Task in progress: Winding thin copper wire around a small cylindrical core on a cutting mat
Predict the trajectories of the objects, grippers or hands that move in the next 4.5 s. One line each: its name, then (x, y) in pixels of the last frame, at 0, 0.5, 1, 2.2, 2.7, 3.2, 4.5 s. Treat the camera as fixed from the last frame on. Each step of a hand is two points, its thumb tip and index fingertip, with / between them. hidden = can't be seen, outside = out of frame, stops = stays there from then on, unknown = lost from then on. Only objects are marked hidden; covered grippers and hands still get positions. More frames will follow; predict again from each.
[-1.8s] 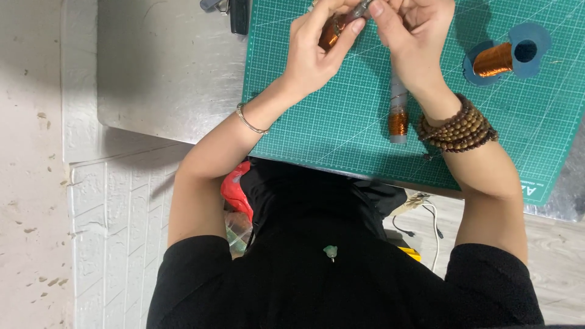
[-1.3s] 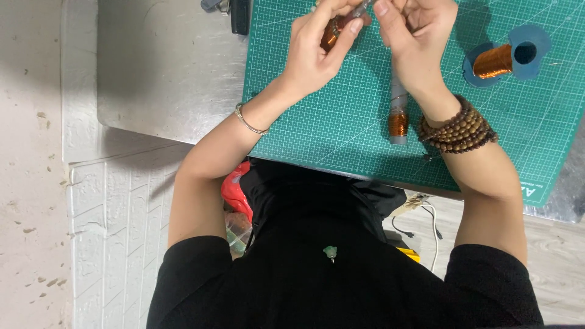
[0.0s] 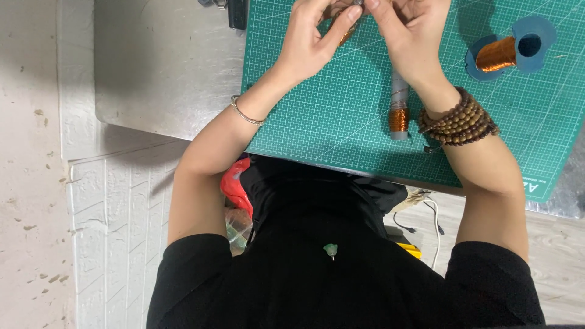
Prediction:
left hand: (355, 10)/outside (349, 9)/(367, 0) (347, 7)/(362, 7) (354, 8)/(357, 21) stops

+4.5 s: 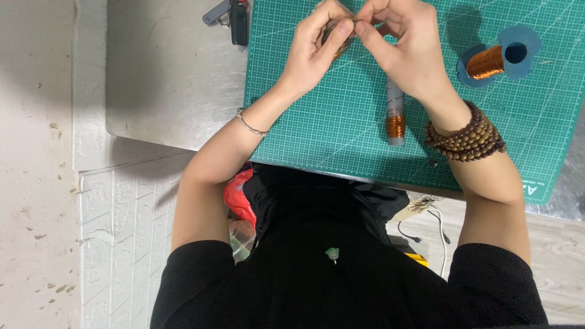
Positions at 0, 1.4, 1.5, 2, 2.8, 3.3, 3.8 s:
left hand: (349, 25)/(349, 35) (354, 32)/(353, 41) (353, 34)/(354, 42) (353, 34)/(356, 39) (356, 30)/(364, 21) (356, 29)/(358, 27) (355, 27)/(354, 24)
right hand: (355, 23)/(358, 27) (360, 23)/(364, 37) (361, 25)/(365, 40) (363, 31)/(373, 49) (361, 27)/(366, 41) (363, 32)/(368, 41) (361, 28)/(362, 32)

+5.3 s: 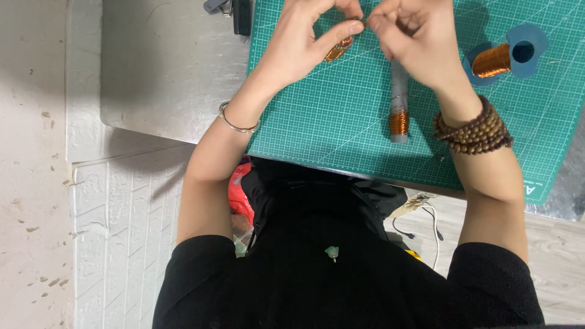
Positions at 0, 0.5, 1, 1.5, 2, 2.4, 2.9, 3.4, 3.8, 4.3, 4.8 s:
small copper-wound coil assembly: (342, 44) (342, 44) (348, 49) (348, 49) (344, 47) (342, 46) (341, 42) (343, 43) (344, 41) (345, 39) (342, 27)
left hand: (362, 23)/(356, 20) (361, 26)/(357, 25) (365, 42)/(364, 41) (364, 48)/(366, 44) (363, 31)/(361, 31) (361, 25)/(359, 24) (360, 22)/(359, 23) (362, 26)/(365, 16) (359, 24)/(363, 18) (361, 27)/(365, 4) (361, 17)/(370, 1)
right hand: (369, 16)/(367, 28) (351, 30)/(343, 28) (372, 9)/(358, 4) (355, 28)/(361, 33) (366, 20)/(363, 26) (362, 24)/(361, 25) (363, 18)/(366, 25) (363, 20)/(368, 26) (364, 18)/(371, 27) (371, 11)/(374, 22) (375, 4)/(401, 32)

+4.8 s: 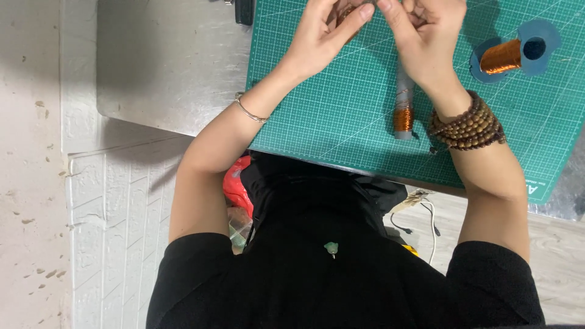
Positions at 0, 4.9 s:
small copper-wound coil assembly: (349, 20) (353, 32)
right hand: outside/(410, 27) (377, 3)/(376, 5)

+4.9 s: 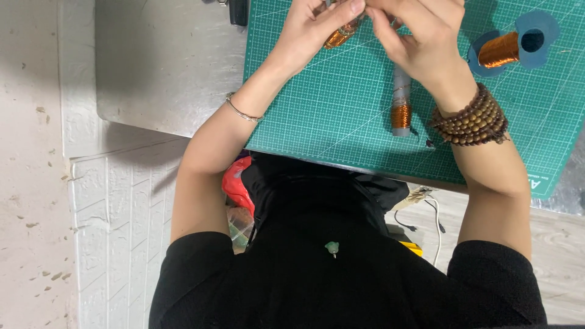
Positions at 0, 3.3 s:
left hand: (358, 9)/outside (354, 10)/(354, 8)
right hand: (369, 1)/(368, 2) (378, 3)/(391, 17)

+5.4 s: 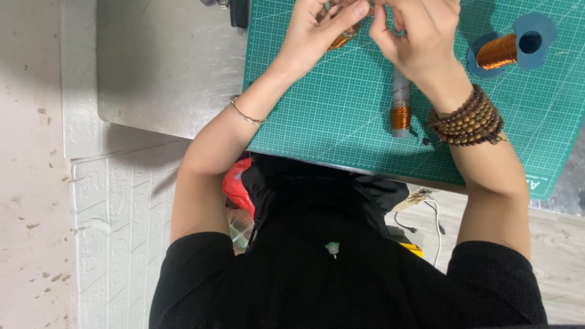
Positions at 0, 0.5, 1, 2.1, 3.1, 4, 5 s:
small copper-wound coil assembly: (347, 31) (350, 31) (348, 30) (347, 27) (339, 41) (338, 47) (342, 43)
left hand: (361, 8)/outside (362, 11)/outside (361, 6)/outside outside (360, 6)/outside (369, 13)/(358, 7) (361, 0)/(370, 16)

